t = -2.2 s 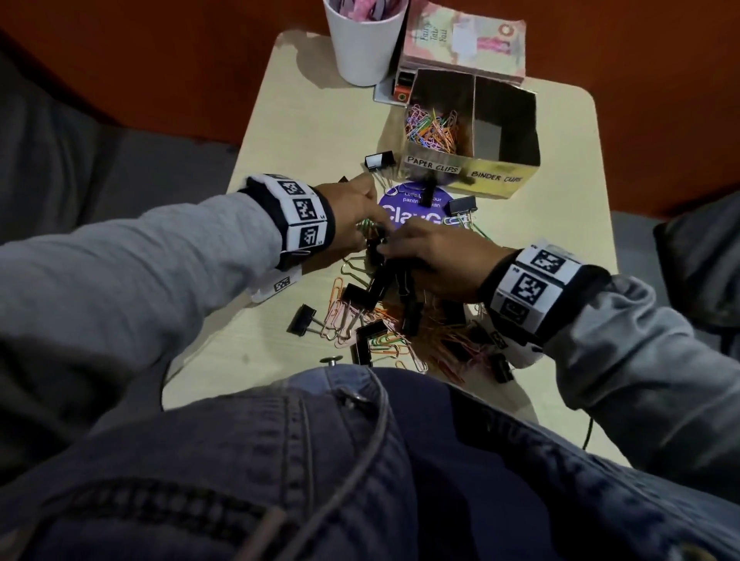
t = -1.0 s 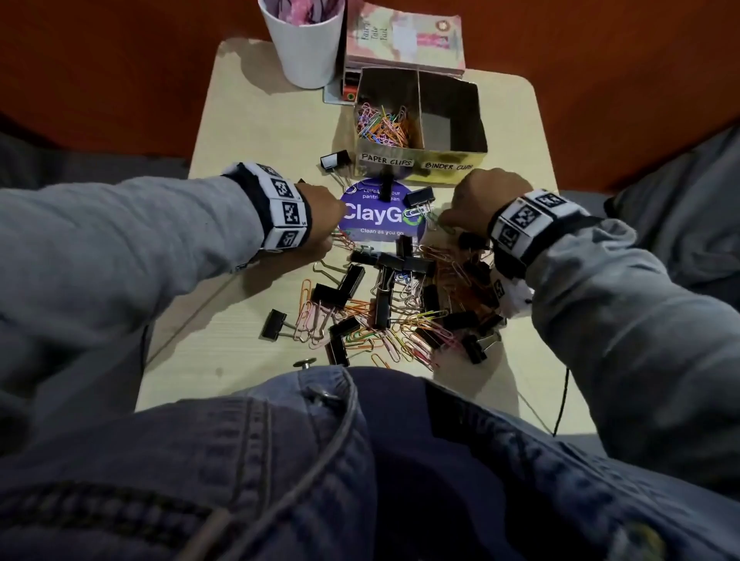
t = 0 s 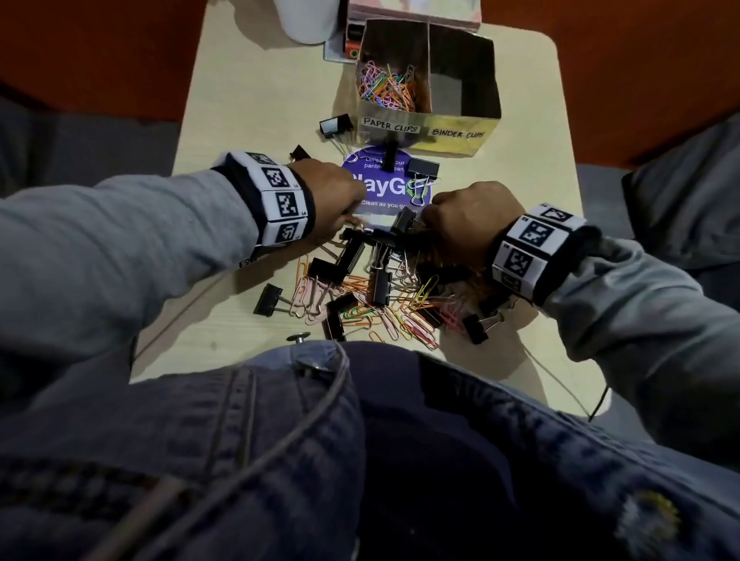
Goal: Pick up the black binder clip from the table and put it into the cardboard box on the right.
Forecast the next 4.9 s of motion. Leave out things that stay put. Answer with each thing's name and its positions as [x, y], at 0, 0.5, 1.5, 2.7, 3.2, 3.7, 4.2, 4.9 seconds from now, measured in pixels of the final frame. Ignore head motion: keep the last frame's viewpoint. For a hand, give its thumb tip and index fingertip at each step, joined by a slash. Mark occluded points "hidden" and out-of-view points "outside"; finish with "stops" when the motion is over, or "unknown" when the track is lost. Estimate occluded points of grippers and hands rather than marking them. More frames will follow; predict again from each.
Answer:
black binder clip: [268, 300] [268, 300] [268, 300] [264, 306] [277, 301] [289, 296] stops
bunch of colored paper clips: [425, 226] [441, 204] [378, 83] hidden hidden hidden hidden hidden
bunch of colored paper clips: hidden hidden hidden hidden hidden [451, 264] [443, 234] [465, 173]
left hand: [345, 213]/[348, 210] [340, 175]/[343, 173] [316, 231]/[324, 199] [313, 285]/[306, 244] [319, 294]/[313, 233] [337, 256]/[343, 213] [337, 229]/[339, 219] [341, 227]/[341, 219]
right hand: [429, 233]/[433, 220] [444, 214]/[444, 206] [383, 83]/[382, 70] [442, 334]/[454, 259] [441, 318]/[448, 264] [451, 270]/[452, 261] [443, 249]/[445, 232] [460, 191]/[463, 183]

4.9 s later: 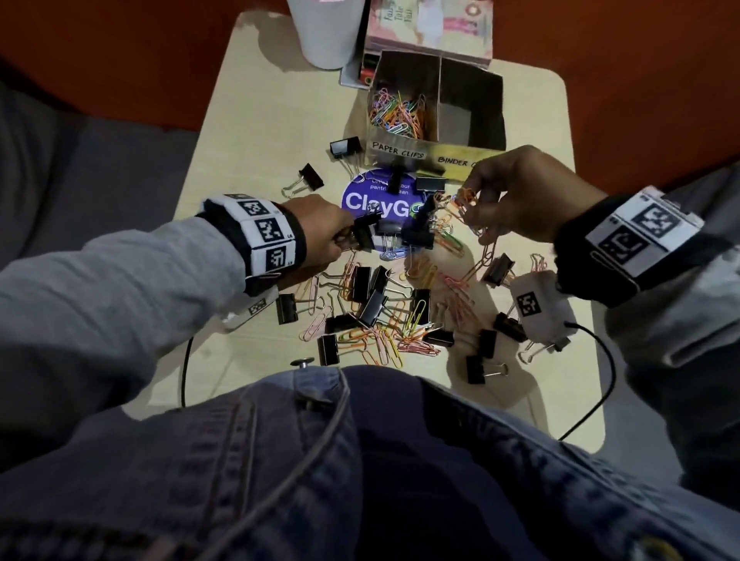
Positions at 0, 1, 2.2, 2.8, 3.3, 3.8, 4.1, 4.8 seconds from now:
bunch of colored paper clips: [466, 202] [385, 96] hidden hidden hidden hidden hidden hidden
bunch of pink paper clips: hidden hidden hidden hidden hidden [459, 283] [445, 265] [441, 269]
left hand: [342, 245]/[343, 237] [325, 239]/[332, 241] [416, 237]/[434, 222] [408, 254]/[435, 236] [364, 230]/[380, 211] [392, 262]/[407, 231] [415, 266]/[434, 238] [430, 274]/[448, 246]
right hand: [459, 219]/[463, 211] [394, 76]/[400, 76] [452, 219]/[463, 214] [467, 226]/[463, 218] [408, 264]/[393, 243] [457, 301]/[456, 251] [454, 276]/[457, 260] [459, 304]/[439, 292]

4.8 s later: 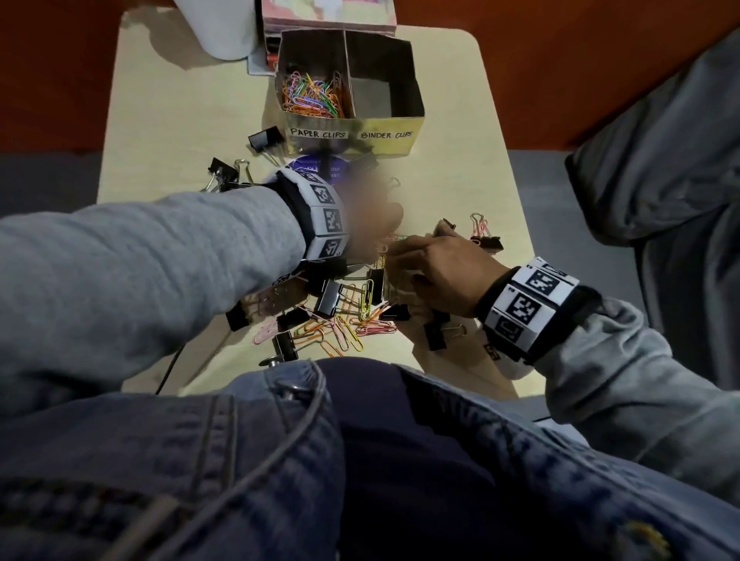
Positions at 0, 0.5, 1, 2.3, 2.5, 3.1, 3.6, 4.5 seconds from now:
bunch of pink paper clips: [385, 245] [376, 232] hidden [312, 96] hidden hidden hidden hidden
bunch of colored paper clips: hidden hidden hidden hidden [341, 243] [336, 242] [338, 243] [332, 222]
left hand: [375, 253]/[389, 221] [345, 239]/[357, 226] unknown
right hand: [405, 276]/[387, 269] [439, 232]/[422, 222] unknown

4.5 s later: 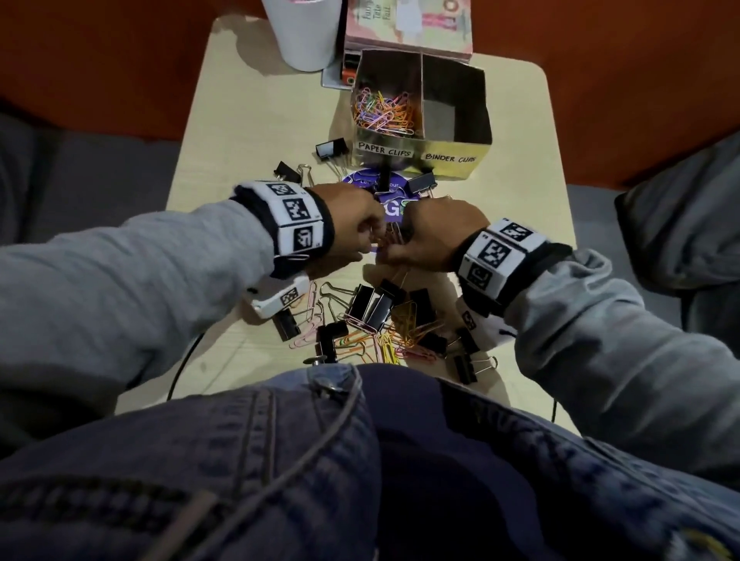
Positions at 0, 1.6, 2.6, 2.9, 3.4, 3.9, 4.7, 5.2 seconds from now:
black binder clip: [286, 325] [286, 325] hidden hidden hidden hidden [259, 279] [243, 272]
black binder clip: [326, 345] [326, 345] [326, 345] [326, 345] [302, 331] [288, 347] stops
black binder clip: [333, 330] [333, 330] [333, 330] [333, 330] [317, 323] [311, 327] stops
black binder clip: [377, 311] [377, 311] [385, 262] [383, 257] [383, 257] [383, 257] hidden hidden
bunch of colored paper clips: [387, 237] [365, 102] [387, 122] hidden hidden hidden hidden hidden
bunch of colored paper clips: hidden [396, 346] [396, 346] [396, 346] [398, 323] [367, 312] [407, 220] [357, 108]
left hand: [372, 241]/[379, 234] [306, 289]/[308, 262] [380, 280]/[386, 236] [360, 350]/[364, 288] [302, 342]/[329, 309] [321, 279]/[306, 255] [269, 286]/[271, 255] [248, 280]/[254, 266]
right hand: [377, 251]/[411, 234] [371, 104]/[378, 87] [426, 269]/[406, 240] [408, 350]/[432, 318] [404, 339]/[421, 307] [366, 319]/[373, 303] [410, 222]/[402, 217] [375, 96]/[384, 85]

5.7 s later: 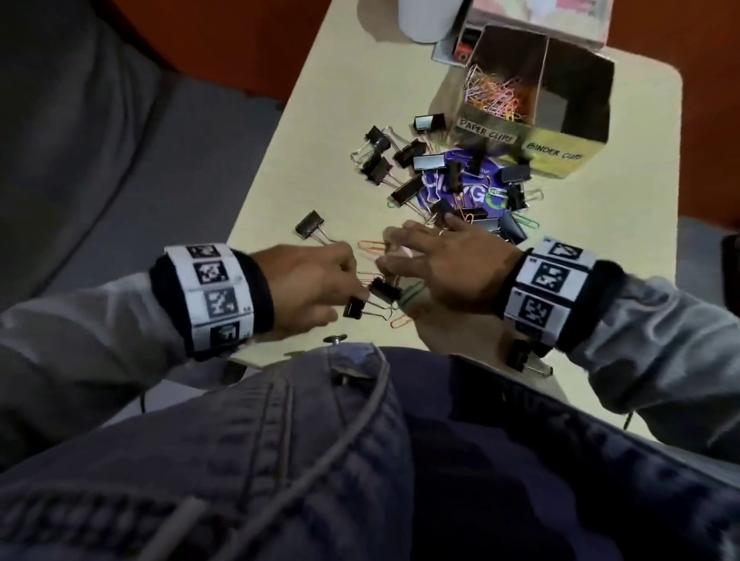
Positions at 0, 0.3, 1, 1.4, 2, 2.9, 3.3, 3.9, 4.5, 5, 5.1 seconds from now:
black binder clip: [355, 308] [347, 326] hidden hidden hidden hidden hidden hidden hidden hidden hidden
black binder clip: [385, 290] [390, 298] [398, 312] [369, 337] [358, 263] hidden hidden hidden hidden hidden hidden
left hand: [339, 309]/[368, 288] [325, 338]/[363, 310] [357, 325]/[379, 320] [315, 336]/[349, 339] [330, 269]/[344, 267] [413, 240]/[450, 216] [393, 219]/[423, 203] [398, 262]/[403, 241] [402, 318]/[423, 253] [404, 306]/[396, 223] [404, 312]/[408, 236]
right hand: [424, 277]/[374, 256] [393, 308]/[357, 271] [406, 254]/[381, 211] [388, 298]/[346, 278] [394, 239]/[375, 195] [445, 298]/[443, 249] [450, 288]/[442, 239] [443, 313]/[419, 275] [454, 356]/[441, 305] [445, 332]/[443, 288] [459, 347]/[460, 305]

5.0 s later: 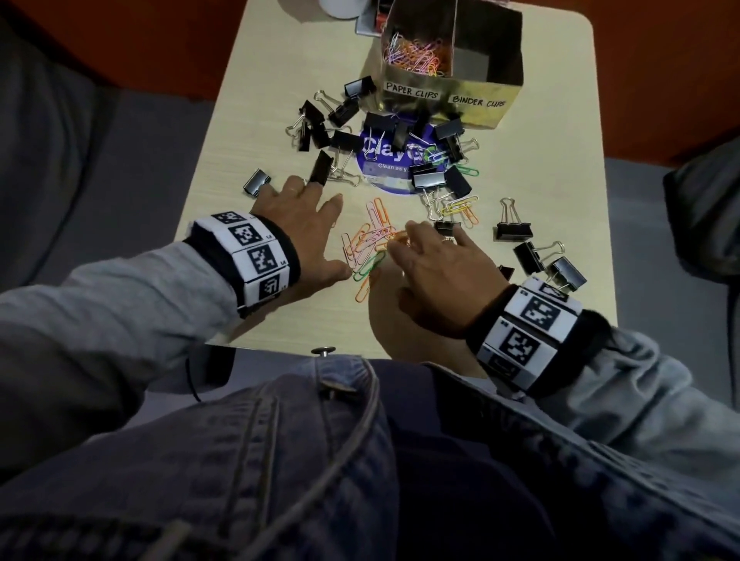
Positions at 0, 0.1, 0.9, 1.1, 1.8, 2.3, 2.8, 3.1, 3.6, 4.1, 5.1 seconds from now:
bunch of orange and pink paper clips: [370, 239] [370, 239] [382, 231] [377, 238] [400, 236] [409, 161] [435, 58] [419, 46] stops
left hand: [358, 265]/[340, 190] [357, 270]/[353, 200] [371, 285]/[387, 192] [377, 310]/[368, 204] [382, 232]/[392, 219] [401, 169]/[401, 161] [428, 58]/[423, 41] [417, 91]/[411, 72] [352, 220]/[360, 204] [363, 200]/[375, 199] [396, 221]/[400, 211]
right hand: [396, 281]/[391, 242] [411, 292]/[410, 256] [404, 279]/[393, 223] [406, 286]/[389, 231] [440, 252]/[420, 234] [461, 208]/[444, 169] [463, 193]/[460, 191] [478, 171]/[477, 163] [453, 166]/[470, 162] [459, 179]/[475, 168] [466, 180]/[473, 169]

